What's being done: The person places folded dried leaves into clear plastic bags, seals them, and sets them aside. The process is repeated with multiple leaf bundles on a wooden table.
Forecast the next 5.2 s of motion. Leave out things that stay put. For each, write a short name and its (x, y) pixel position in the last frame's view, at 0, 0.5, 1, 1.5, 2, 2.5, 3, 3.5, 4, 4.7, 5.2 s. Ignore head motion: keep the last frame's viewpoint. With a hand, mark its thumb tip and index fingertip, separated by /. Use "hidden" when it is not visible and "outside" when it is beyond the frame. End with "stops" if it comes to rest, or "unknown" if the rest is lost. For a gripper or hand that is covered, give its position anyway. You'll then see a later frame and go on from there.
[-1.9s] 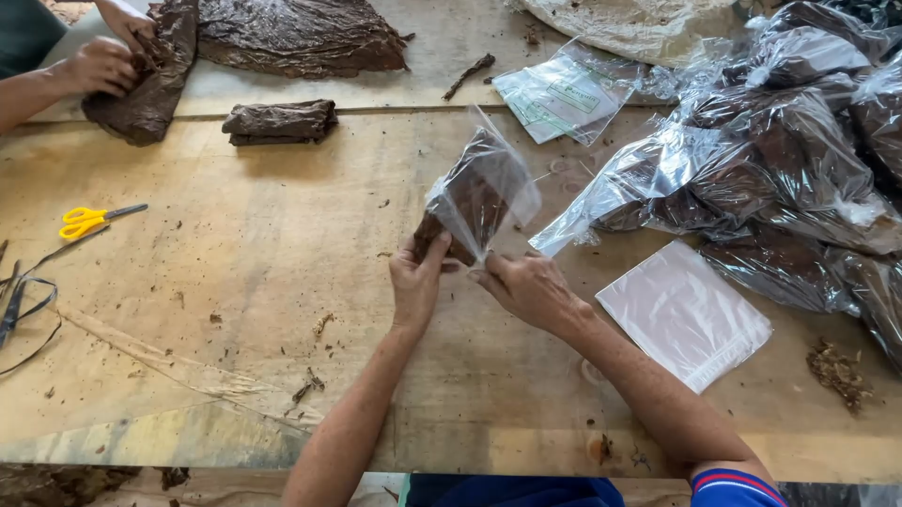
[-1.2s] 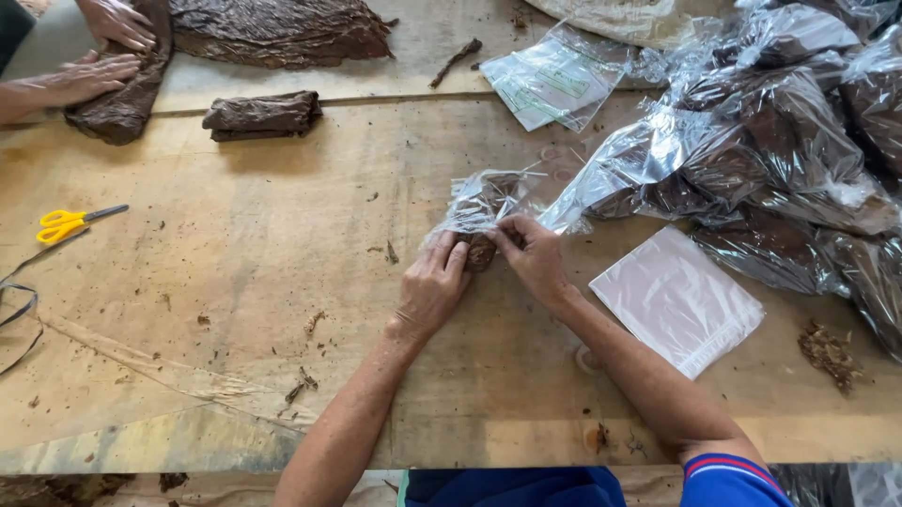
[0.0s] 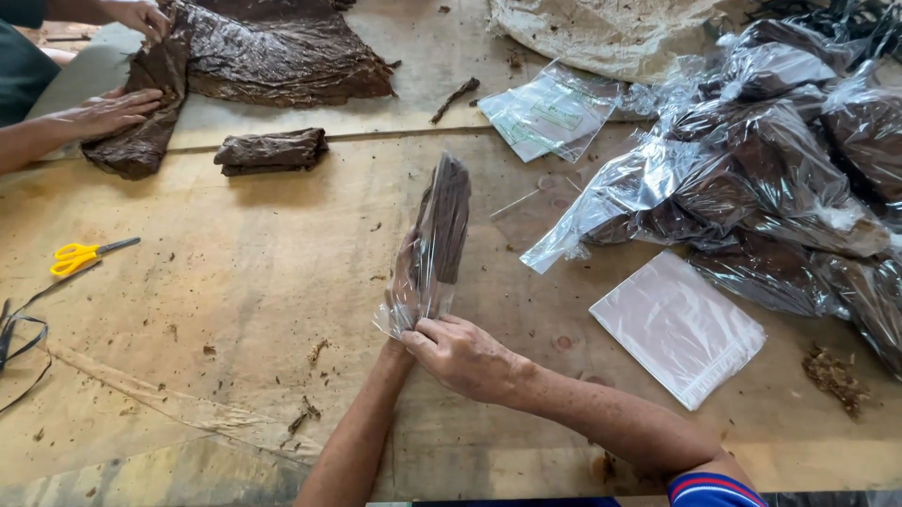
folded dried leaf bundle: (443, 228) (455, 230) (451, 232) (480, 233) (557, 194) (428, 216) (441, 275) (476, 281) (461, 276) (424, 299) (513, 327)
clear plastic bag: (430, 251) (443, 252) (448, 244) (471, 250) (523, 199) (394, 199) (423, 236) (469, 249) (438, 243) (430, 272) (502, 300)
left hand: (443, 273)/(413, 235) (423, 265)/(425, 244) (400, 280)/(405, 246) (436, 261)/(437, 250) (431, 272)/(465, 259) (402, 192)/(392, 196) (403, 221)/(393, 220) (446, 238)/(425, 245) (347, 203)/(340, 204) (397, 220)/(376, 209) (413, 330)/(396, 304)
right hand: (410, 346)/(409, 343) (537, 202)/(524, 194) (538, 184)/(523, 181) (474, 240)/(471, 224) (558, 190)/(540, 177) (598, 182)/(569, 172) (453, 250)/(441, 233) (484, 230)/(509, 273) (487, 228)/(467, 242) (503, 262)/(526, 251) (588, 301)/(609, 197)

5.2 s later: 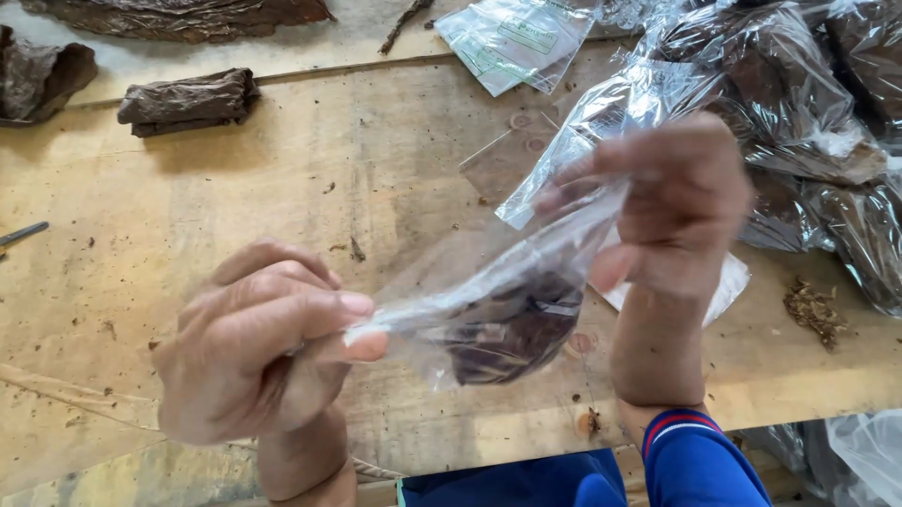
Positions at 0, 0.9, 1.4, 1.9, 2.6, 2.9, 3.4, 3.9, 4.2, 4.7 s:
folded dried leaf bundle: (510, 331) (453, 373) (411, 367) (457, 260) (469, 286) (473, 291) (489, 265) (504, 314) (515, 317) (567, 308)
clear plastic bag: (493, 296) (436, 317) (418, 308) (498, 218) (505, 250) (504, 257) (496, 234) (490, 300) (502, 306) (557, 300)
left hand: (380, 345)/(356, 310) (345, 213)/(335, 208) (374, 229)/(327, 122) (499, 255)/(471, 218) (508, 276)/(495, 218) (514, 285)/(504, 231) (494, 288)/(470, 202) (376, 191)/(425, 233) (254, 190)/(297, 245) (430, 241)/(475, 204)
right hand: (601, 284)/(634, 149) (446, 329)/(377, 304) (393, 279)/(380, 292) (485, 159)/(486, 183) (533, 145)/(521, 183) (537, 165)/(533, 193) (476, 216)/(494, 231) (414, 272)/(409, 266) (424, 267)/(426, 290) (482, 257)/(486, 271)

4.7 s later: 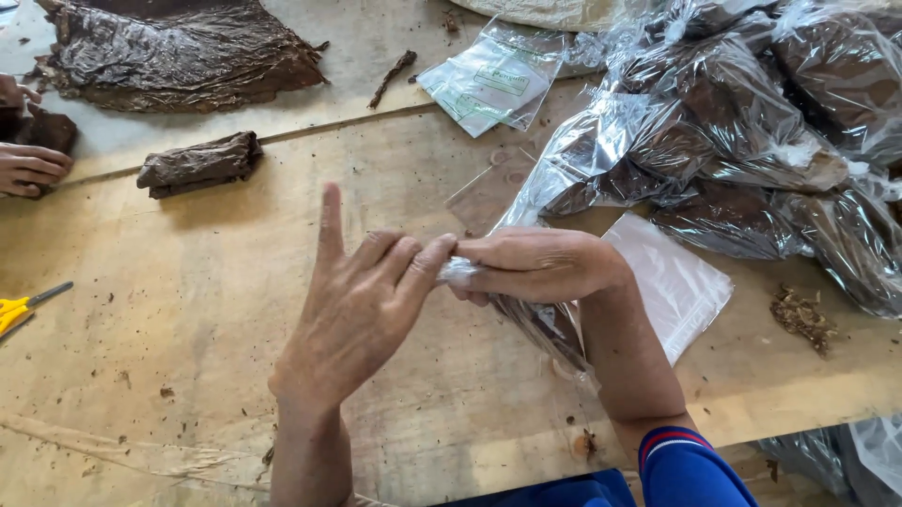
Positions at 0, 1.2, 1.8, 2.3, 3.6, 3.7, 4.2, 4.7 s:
folded dried leaf bundle: (543, 324) (398, 196) (431, 246) (418, 233) (425, 243) (421, 237) (413, 270) (389, 276)
clear plastic bag: (533, 317) (410, 200) (431, 241) (417, 219) (425, 238) (421, 234) (412, 267) (385, 274)
left hand: (413, 270)/(449, 233) (511, 277)/(522, 291) (418, 196)/(425, 183) (420, 208)/(411, 203) (413, 205)/(414, 186) (413, 209)/(413, 188) (386, 204)/(381, 202) (287, 195)/(279, 190)
right hand: (457, 281)/(465, 294) (495, 234)/(502, 228) (445, 192)/(436, 180) (422, 178)/(406, 174) (419, 183)/(415, 196) (419, 179)/(410, 191) (397, 198)/(406, 175) (430, 287)/(393, 257)

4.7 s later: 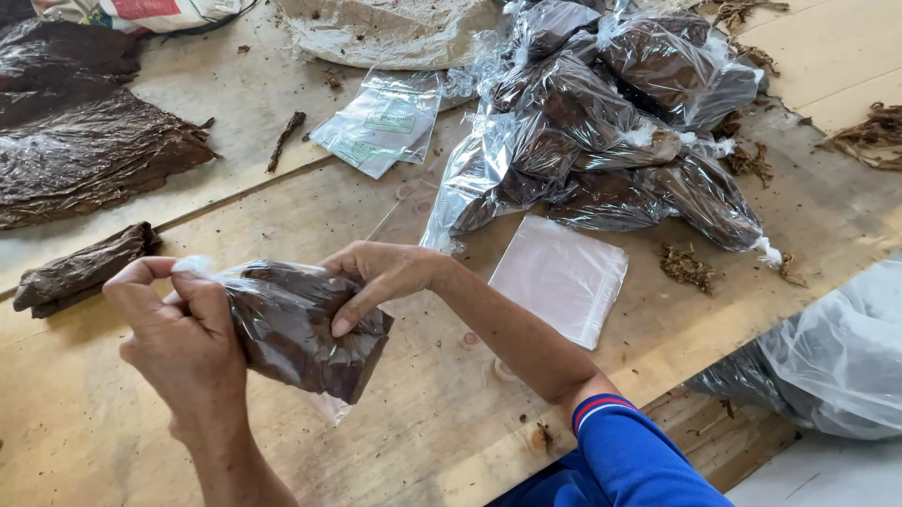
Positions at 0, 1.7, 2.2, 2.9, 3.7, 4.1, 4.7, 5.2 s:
clear plastic bag: hidden hidden hidden hidden (541, 297) (492, 231) (492, 226) (447, 245)
left hand: (175, 278)/(165, 275) (311, 288)/(302, 276) (295, 299)/(282, 286) (323, 313)/(306, 299) (492, 295)/(481, 258) (473, 262)/(477, 265) (488, 271)/(471, 277) (445, 249)/(438, 264)

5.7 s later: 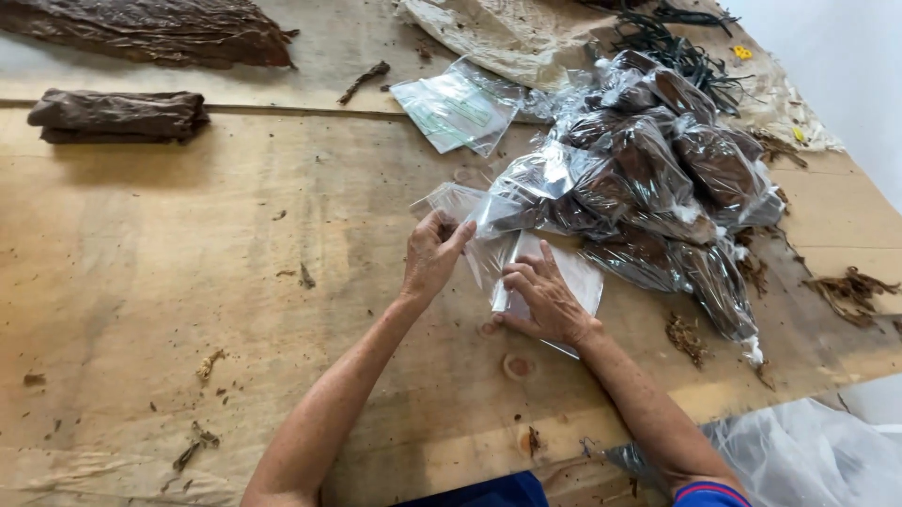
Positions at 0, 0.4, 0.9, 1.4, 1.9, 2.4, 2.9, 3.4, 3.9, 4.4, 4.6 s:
clear plastic bag: (472, 225) (464, 224) (395, 170) (321, 126) (274, 154) (416, 203) (416, 185) (420, 232) (409, 234) (427, 228) (424, 228)
left hand: (472, 222)/(463, 234) (454, 204)/(447, 216) (338, 132)/(337, 149) (246, 128)/(267, 126) (65, 111)/(32, 97) (399, 192)/(382, 135) (404, 144)/(393, 127) (416, 149)/(412, 141) (421, 137)/(415, 138) (419, 134)/(423, 165) (417, 134)/(410, 129)
right hand: (489, 320)/(501, 289) (488, 323)/(505, 292) (486, 311)/(501, 260) (348, 302)/(395, 215) (402, 182)/(403, 179) (407, 177)/(425, 194) (464, 145)/(466, 141) (436, 162)/(449, 172) (434, 165)/(441, 167) (430, 173)/(436, 191) (434, 163)/(443, 166)

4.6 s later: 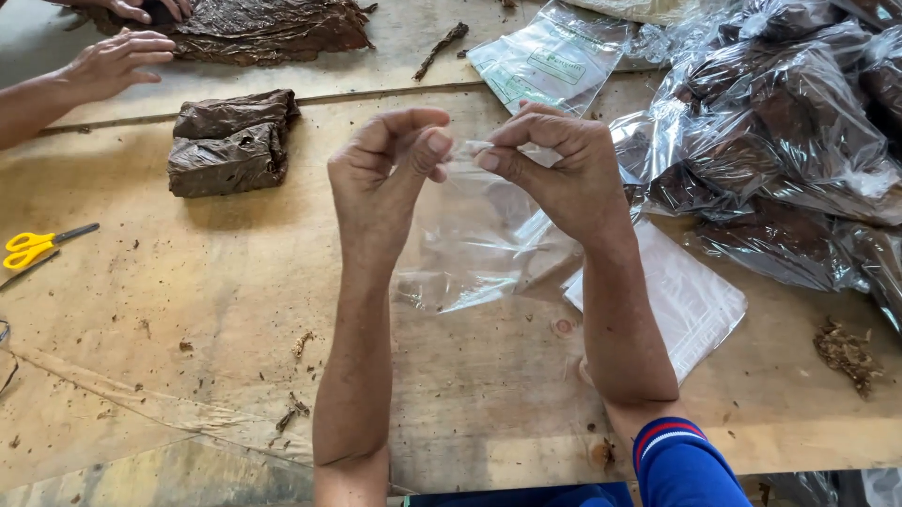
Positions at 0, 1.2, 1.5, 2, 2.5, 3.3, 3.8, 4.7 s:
clear plastic bag: (465, 232) (481, 228) (470, 202) (475, 172) (456, 153) (453, 148) (507, 130) (536, 121)
folded dried leaf bundle: (225, 162) (225, 162) (225, 162) (225, 162) (225, 162) (225, 162) (225, 162) (285, 195)
left hand: (447, 130)/(444, 123) (458, 130)/(449, 126) (462, 142)/(441, 127) (458, 142)/(448, 143) (399, 142)/(394, 151) (415, 119)/(420, 119) (394, 135)/(390, 120) (343, 223)/(337, 214)
right hand: (477, 157)/(489, 158) (459, 163)/(475, 168) (479, 130)/(513, 130) (492, 107)/(490, 120) (470, 166)/(490, 137) (481, 125)/(510, 160) (532, 81)/(538, 122) (524, 101)/(534, 125)

